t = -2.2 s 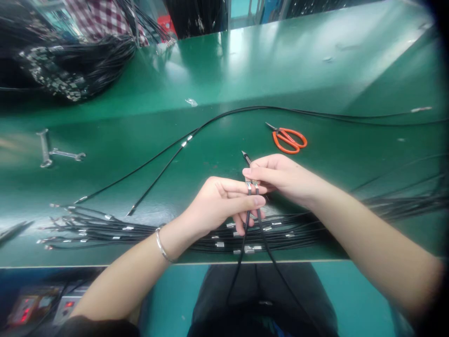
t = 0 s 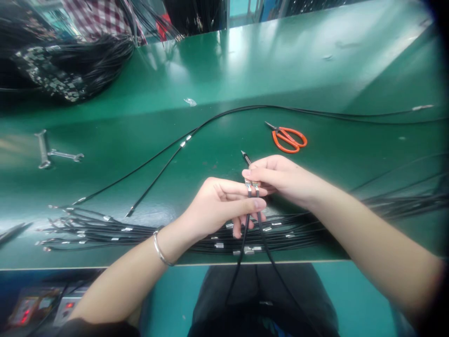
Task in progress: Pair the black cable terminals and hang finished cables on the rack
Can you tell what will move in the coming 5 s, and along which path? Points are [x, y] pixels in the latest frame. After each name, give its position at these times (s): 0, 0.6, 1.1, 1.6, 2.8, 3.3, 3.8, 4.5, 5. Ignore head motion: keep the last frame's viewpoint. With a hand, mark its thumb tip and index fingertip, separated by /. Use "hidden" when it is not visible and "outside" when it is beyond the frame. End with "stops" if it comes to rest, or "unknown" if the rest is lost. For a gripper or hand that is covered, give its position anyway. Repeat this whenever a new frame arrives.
black cable with metal terminals: [240, 257] [235, 249] [239, 252] [238, 251] [235, 254] [234, 254] [235, 253] [216, 258] [215, 257]
black cable with metal terminals: [274, 262] [300, 225] [300, 225] [300, 225] [300, 225] [300, 225] [300, 225] [302, 232] [298, 234]
black utility knife: [252, 166] [263, 170] [337, 112] [329, 146] [323, 161] [324, 154] [326, 151] [265, 191] [277, 199]
left hand: [271, 205]/[273, 196] [255, 182]/[241, 184] [264, 189]/[258, 166] [260, 191]/[259, 167] [259, 194]/[262, 174] [263, 196]/[262, 175] [262, 196]/[262, 170] [247, 178]/[241, 198] [248, 182]/[235, 202]
right hand: [237, 176]/[259, 189] [255, 165]/[254, 154] [294, 121]/[274, 117] [278, 151]/[268, 152] [262, 169]/[262, 166] [272, 164]/[271, 158] [282, 147]/[278, 141] [247, 188]/[259, 187] [248, 195]/[265, 190]

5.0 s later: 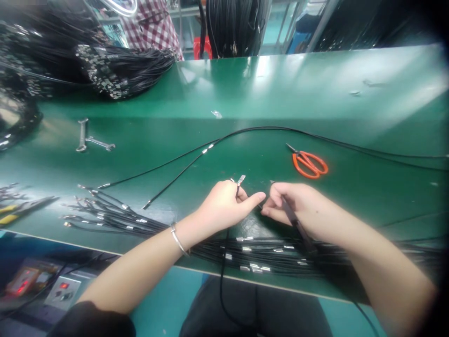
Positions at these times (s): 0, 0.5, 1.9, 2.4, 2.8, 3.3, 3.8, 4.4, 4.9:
black cable with metal terminals: [223, 267] [229, 256] [228, 262] stops
black cable with metal terminals: [316, 260] [285, 248] [281, 267] [283, 268] [284, 265] [282, 265] [282, 267] [285, 259] [285, 259]
black utility knife: [295, 220] [318, 198] [362, 191] [357, 209] [358, 215] [359, 187] [361, 190] [360, 198] [359, 202]
left hand: [266, 197]/[249, 216] [279, 198]/[257, 165] [292, 224]/[295, 186] [295, 224]/[292, 186] [291, 218]/[286, 184] [290, 220]/[292, 184] [289, 222]/[291, 181] [285, 207]/[290, 206] [285, 209]/[296, 203]
right hand: [264, 211]/[283, 209] [271, 187]/[279, 175] [295, 190]/[292, 183] [286, 201]/[281, 195] [293, 200]/[290, 188] [300, 185]/[295, 182] [292, 188]/[290, 186] [288, 188]/[291, 180] [287, 186]/[287, 183]

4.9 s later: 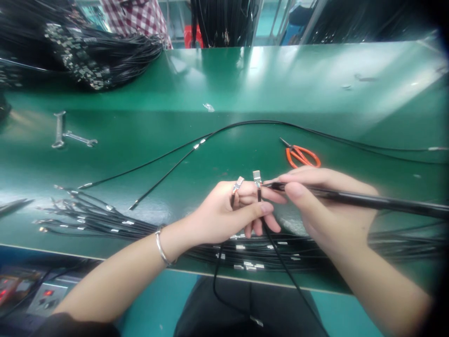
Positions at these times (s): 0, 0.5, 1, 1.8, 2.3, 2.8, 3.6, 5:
black utility knife: [358, 199] [357, 200] [357, 202] [356, 203] [357, 205] [357, 228] [354, 236] [353, 245]
left hand: [279, 207]/[290, 200] [280, 207]/[286, 207] [282, 209]/[279, 213] [280, 209]/[284, 213] [282, 211]/[280, 215] [283, 214]/[278, 221] [287, 219]/[274, 222] [288, 217]/[275, 223]
right hand: [281, 182]/[281, 179] [280, 187]/[280, 180] [277, 187]/[279, 182] [278, 187]/[280, 184] [275, 191]/[276, 186] [278, 199]/[271, 193] [274, 200]/[268, 195] [277, 202]/[268, 198]

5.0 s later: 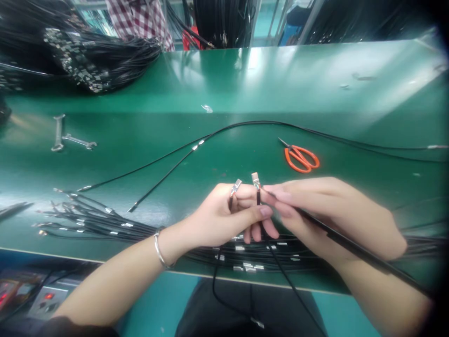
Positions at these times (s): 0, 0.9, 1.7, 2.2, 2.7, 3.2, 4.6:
left hand: [285, 218]/[274, 224] [283, 216]/[275, 224] [286, 216]/[275, 224] [284, 215]/[275, 220] [281, 214]/[277, 220] stops

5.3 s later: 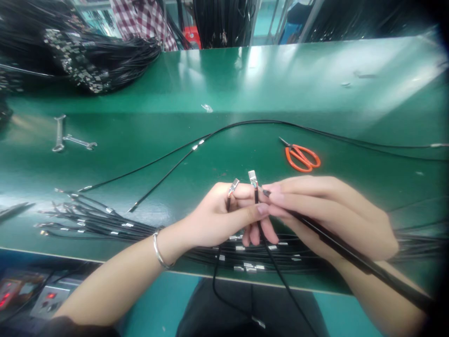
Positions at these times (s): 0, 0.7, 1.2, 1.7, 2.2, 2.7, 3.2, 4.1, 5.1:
black cable with metal terminals: [273, 261] [273, 261] [273, 261] [268, 262] [244, 262] [241, 263] [242, 261] [253, 255] [282, 259]
black utility knife: [349, 252] [349, 252] [349, 251] [348, 251] [351, 249] [353, 250] [355, 251] [356, 175] [337, 205]
left hand: [280, 214]/[273, 220] [282, 212]/[273, 222] [280, 213]/[273, 224] [275, 207]/[270, 221] [261, 189]/[250, 220] [260, 186]/[242, 216] [259, 187]/[254, 218] [264, 189]/[275, 190] [276, 203]/[274, 216]
right hand: [275, 205]/[271, 198] [274, 207]/[267, 197] [273, 206]/[270, 196] [274, 204]/[269, 197] [271, 198]/[270, 193] [267, 196]/[266, 188] [274, 204]/[268, 200] [287, 168]/[284, 176] [262, 190]/[263, 194]

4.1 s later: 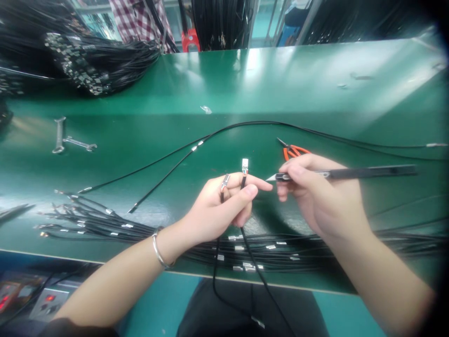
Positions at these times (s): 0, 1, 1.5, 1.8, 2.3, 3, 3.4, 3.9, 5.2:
black cable with metal terminals: [251, 254] [279, 257] [281, 259] [278, 257] [286, 246] [267, 253] [265, 254] [256, 259] [260, 256]
black utility knife: [345, 173] [330, 202] [322, 206] [278, 192] [283, 206] stops
orange-handled scissors: [295, 153] [295, 153] [295, 153] [295, 153] [299, 148] [283, 189] [273, 189] [272, 192] [273, 186]
left hand: [262, 188]/[273, 190] [273, 202]/[272, 216] [270, 196]/[264, 208] [261, 184]/[267, 196] [261, 188]/[260, 179] [258, 183]/[267, 182] [260, 184]/[269, 189] [262, 188]/[269, 192] [260, 183]/[264, 187]
right hand: [284, 167]/[282, 176] [260, 190]/[261, 194] [268, 179]/[266, 185] [280, 174]/[263, 166] [296, 156]/[297, 154] [272, 187]/[294, 191] [269, 186]/[290, 192] [268, 190]/[289, 195] [266, 185]/[282, 193]

